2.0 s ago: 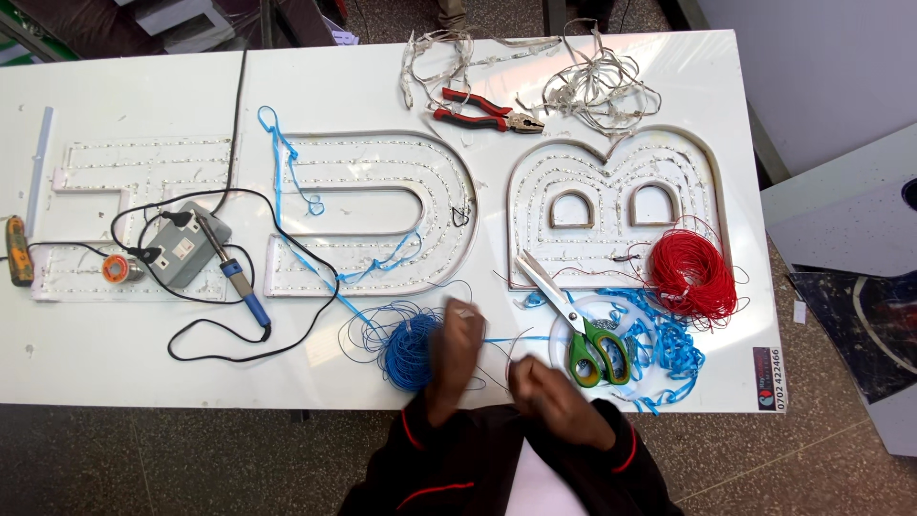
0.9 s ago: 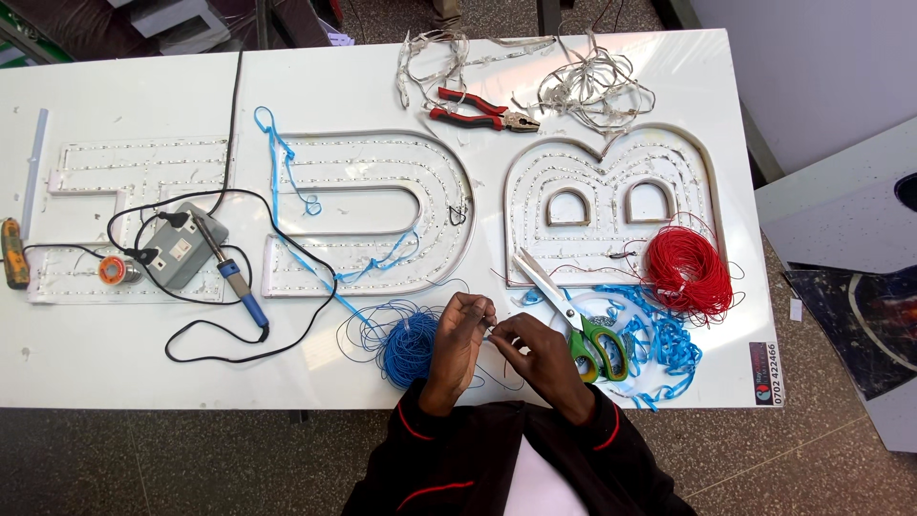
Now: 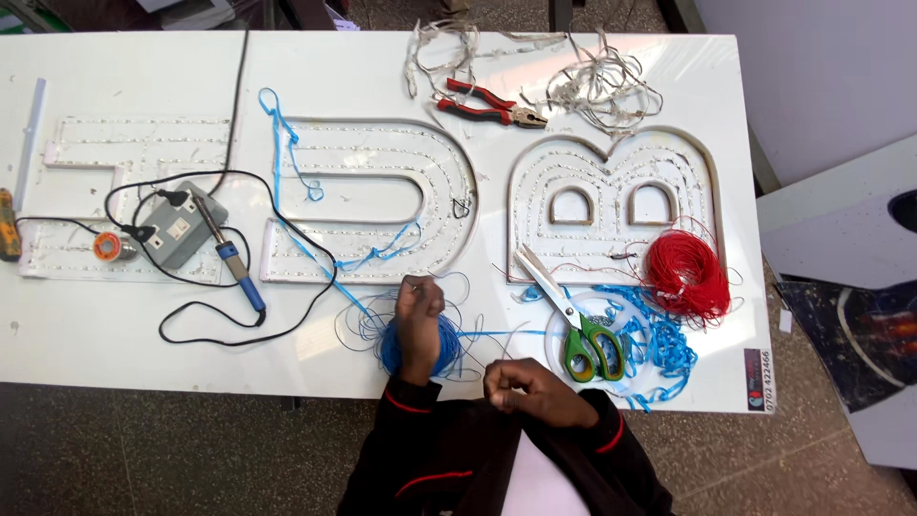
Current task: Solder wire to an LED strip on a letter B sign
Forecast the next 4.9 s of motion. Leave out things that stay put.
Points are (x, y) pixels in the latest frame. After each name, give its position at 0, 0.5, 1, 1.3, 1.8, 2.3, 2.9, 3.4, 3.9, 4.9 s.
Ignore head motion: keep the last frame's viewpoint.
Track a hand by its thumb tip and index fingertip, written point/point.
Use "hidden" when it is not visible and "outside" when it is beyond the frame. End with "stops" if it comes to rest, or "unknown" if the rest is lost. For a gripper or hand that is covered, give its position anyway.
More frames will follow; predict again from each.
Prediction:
short thin piece of red wire: (494, 358) (483, 347) (487, 352) (487, 351) (480, 354) (486, 363) (491, 365) (510, 351) (488, 347) (513, 345)
left hand: (430, 282)/(427, 290) (453, 295)/(450, 299) (472, 301)/(471, 302) (473, 304)/(471, 306) (478, 322)/(471, 323) (489, 348)/(484, 351) (490, 338)/(487, 340) (376, 287)/(376, 284) (459, 295)/(459, 297) (501, 291)/(502, 281)
right hand: (489, 395)/(498, 404) (485, 336)/(489, 326) (488, 336)/(493, 334) (492, 336)/(494, 333) (483, 345)/(485, 347) (488, 366)/(490, 365) (494, 364)/(495, 363) (533, 339)/(537, 340) (488, 334)/(491, 325) (530, 333)/(533, 321)

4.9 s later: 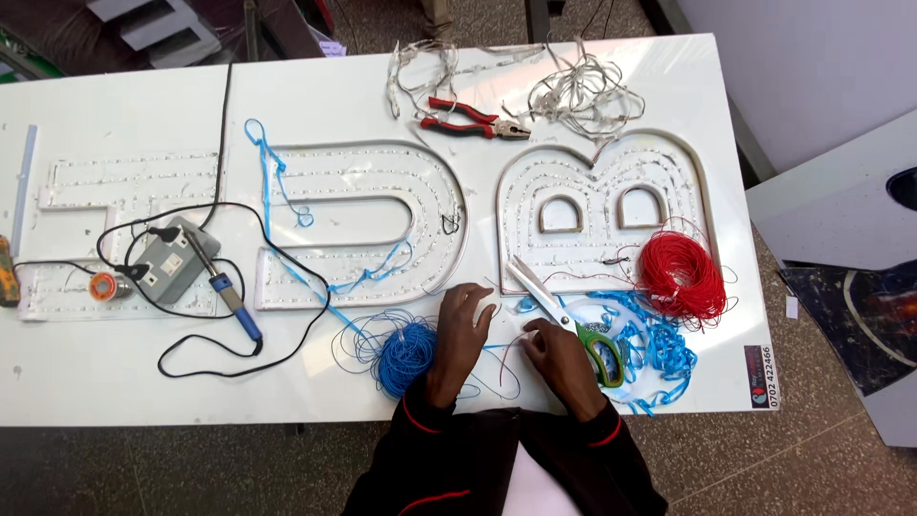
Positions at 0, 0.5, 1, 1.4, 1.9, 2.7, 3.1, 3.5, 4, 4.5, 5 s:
short thin piece of red wire: (507, 355) (505, 349) (506, 340) (510, 345) (477, 359) (480, 352) (484, 343) (484, 347) (476, 386) (499, 352) (494, 353)
left hand: (492, 303)/(492, 292) (503, 324)/(513, 336) (505, 336)/(507, 336) (510, 341)/(512, 349) (451, 307)/(451, 307) (452, 300)/(463, 297) (460, 301)/(470, 298) (463, 305)/(475, 305) (409, 298)/(412, 291) (452, 290)/(459, 286) (479, 301)/(490, 299)
right hand: (524, 343)/(526, 331) (510, 332)/(516, 335) (512, 333)/(511, 338) (514, 335)/(513, 343) (495, 394)/(501, 404) (479, 359)/(482, 348) (486, 344)/(488, 345) (488, 349)/(488, 356) (513, 415)/(520, 413) (505, 344)/(512, 334) (499, 352)/(502, 351)

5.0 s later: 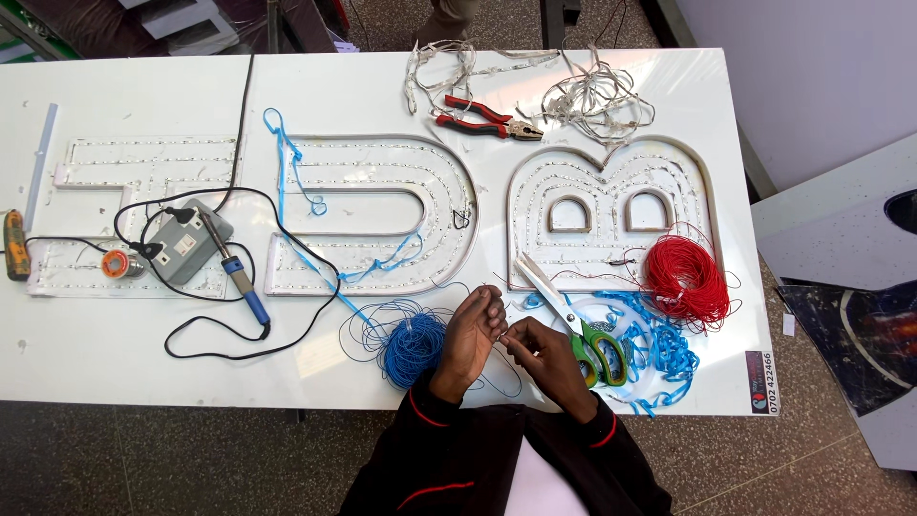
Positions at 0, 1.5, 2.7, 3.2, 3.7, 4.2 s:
blue-handled soldering iron: (232, 265) (226, 266) (560, 286) (625, 326) (531, 309) (243, 321)
short thin piece of red wire: (500, 343) (477, 329) (495, 313) stops
left hand: (487, 292)/(498, 290) (258, 291)/(253, 301) (483, 295)/(497, 295) (479, 283)/(482, 281) (486, 329)/(492, 318) (242, 342)/(255, 330)
right hand: (505, 341)/(508, 341) (441, 346)/(446, 350) (546, 348)/(540, 331) (586, 385)/(581, 365) (539, 359)/(531, 360) (291, 362)/(302, 373)

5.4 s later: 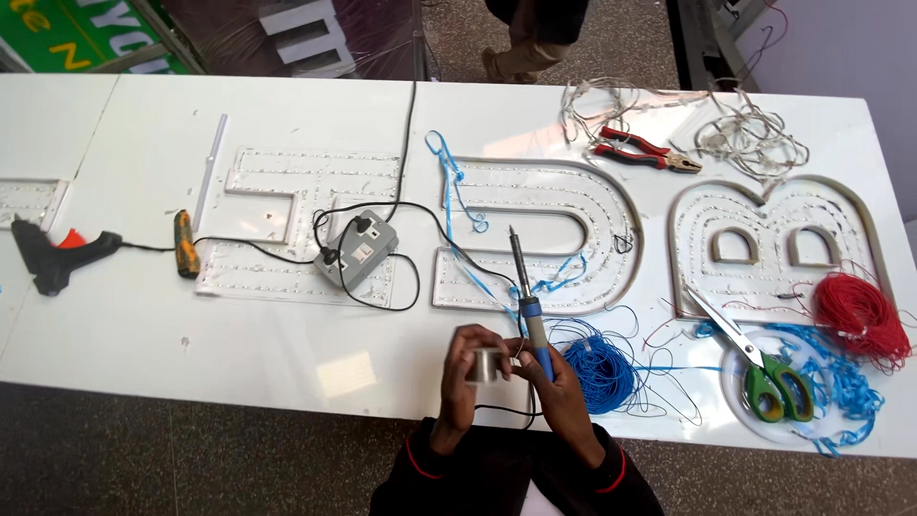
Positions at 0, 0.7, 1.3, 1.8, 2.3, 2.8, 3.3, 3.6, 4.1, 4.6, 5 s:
blue-handled soldering iron: (530, 307) (872, 311) (853, 272) (874, 274) (891, 302) outside (889, 285) (876, 287) (855, 285) outside outside
orange solder spool: (484, 364) (742, 355) (832, 274) (828, 275) (903, 276) stops
green-handled scissors: (755, 358) (755, 358) (755, 358) (755, 358) (753, 359) (804, 363) (710, 272) (684, 228) (671, 223) stops
left hand: (471, 350)/(491, 338) (689, 347)/(687, 336) (720, 290)/(714, 273) (686, 303)/(695, 278) (798, 360)/(824, 355) (850, 363)/(881, 360) (739, 277)/(750, 276) (685, 243)/(708, 241) (663, 242)/(692, 235) (650, 262)/(684, 252) (690, 260)/(713, 250)
right hand: (522, 354)/(511, 345) (793, 340)/(815, 355) (823, 316)/(824, 315) (859, 312)/(850, 317) (887, 341)/(873, 339) outside (869, 321)/(854, 317) (866, 325)/(850, 323) (881, 325)/(873, 301) outside outside

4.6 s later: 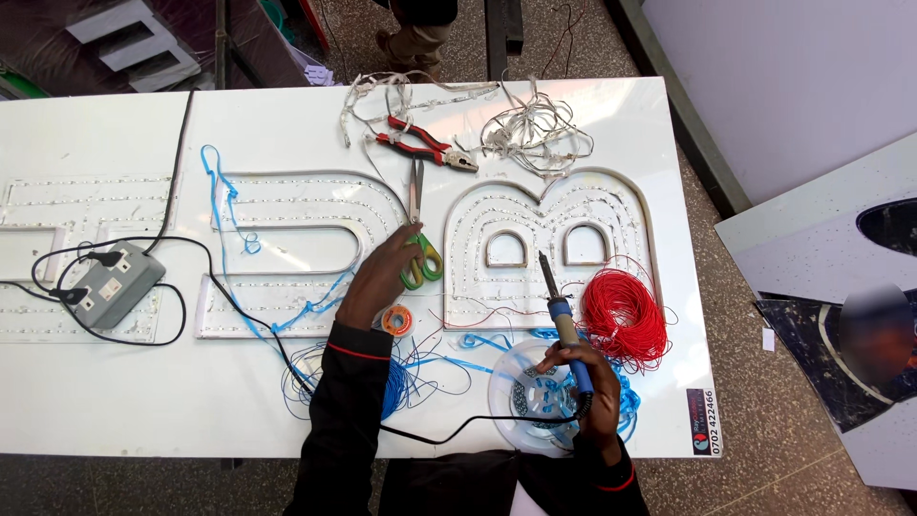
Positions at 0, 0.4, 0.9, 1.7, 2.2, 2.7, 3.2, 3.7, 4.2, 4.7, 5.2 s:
blue-handled soldering iron: (560, 311) (595, 322) (657, 317) (676, 324) (692, 338) (694, 333) (701, 288) (640, 237) (638, 258) (605, 234) (641, 221)
coil of red wire: (623, 317) (623, 317) (623, 317) (648, 325) (648, 345) (656, 360) stops
left hand: (391, 276)/(414, 266) (414, 274)/(435, 263) (516, 310)/(524, 303) (634, 370)/(640, 364) (627, 374)/(631, 375) (582, 355)/(588, 348) (496, 289)/(498, 293) (436, 249)/(443, 255) (481, 251)/(479, 257) (451, 218)/(449, 221) (460, 212)/(459, 220)
right hand: (573, 383)/(562, 355) (620, 371)/(614, 353) (652, 384)/(665, 360) (668, 395)/(664, 381) (689, 407)/(707, 382) (707, 409)/(705, 368) (710, 319)/(720, 307) (662, 256)/(653, 247) (681, 271)/(660, 265) (644, 247)/(621, 230) (665, 242)/(653, 226)

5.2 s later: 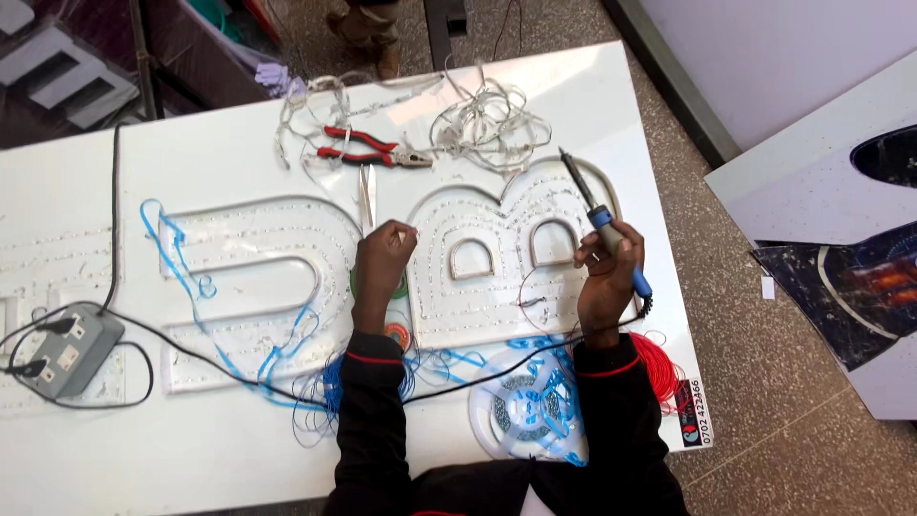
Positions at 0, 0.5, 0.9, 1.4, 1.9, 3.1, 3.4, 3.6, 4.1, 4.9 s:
blue-handled soldering iron: (602, 219) (649, 237) (692, 243) (635, 237) (629, 228) (541, 363) (500, 311) stops
left hand: (412, 230)/(413, 237) (413, 230)/(415, 230) (423, 236)/(423, 237) (406, 225)/(406, 219) (421, 244)/(423, 243) (419, 283)/(414, 282) (419, 282)/(417, 278) (414, 279)/(411, 273) (408, 270)/(407, 266) (410, 265)/(412, 263)
right hand: (628, 242)/(616, 223) (651, 251)/(665, 248) (695, 269)/(709, 258) (657, 257)/(657, 243) (642, 245)/(645, 234) (551, 359)/(552, 360) (507, 308)/(511, 310) (517, 305)/(522, 306) (509, 315)/(511, 315) (512, 308)/(511, 308)

